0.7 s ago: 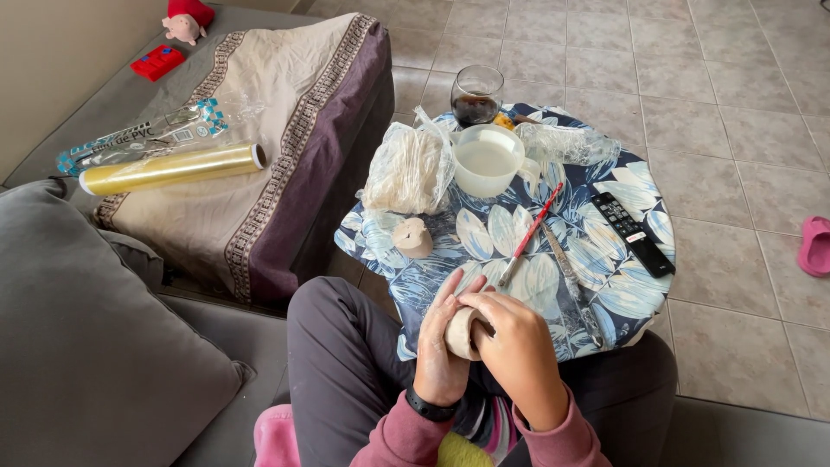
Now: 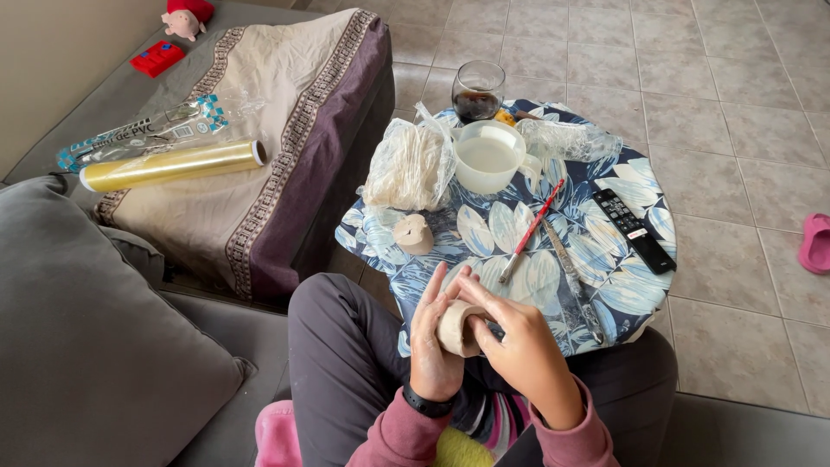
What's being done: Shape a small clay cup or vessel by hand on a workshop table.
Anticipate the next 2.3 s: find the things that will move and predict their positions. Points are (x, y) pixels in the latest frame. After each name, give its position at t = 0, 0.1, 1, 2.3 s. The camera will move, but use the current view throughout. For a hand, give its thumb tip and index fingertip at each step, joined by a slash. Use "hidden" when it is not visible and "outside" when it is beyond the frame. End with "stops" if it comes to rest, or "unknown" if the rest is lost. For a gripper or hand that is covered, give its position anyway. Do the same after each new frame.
small beige clay cup: (462, 330) (455, 324) (462, 330) (440, 327)
left hand: (441, 305)/(443, 264) (429, 301)/(433, 262) (443, 309)/(434, 266) (423, 290)/(435, 266)
right hand: (475, 326)/(461, 276) (463, 326)/(469, 271) (474, 326)/(461, 296) (423, 340)/(422, 304)

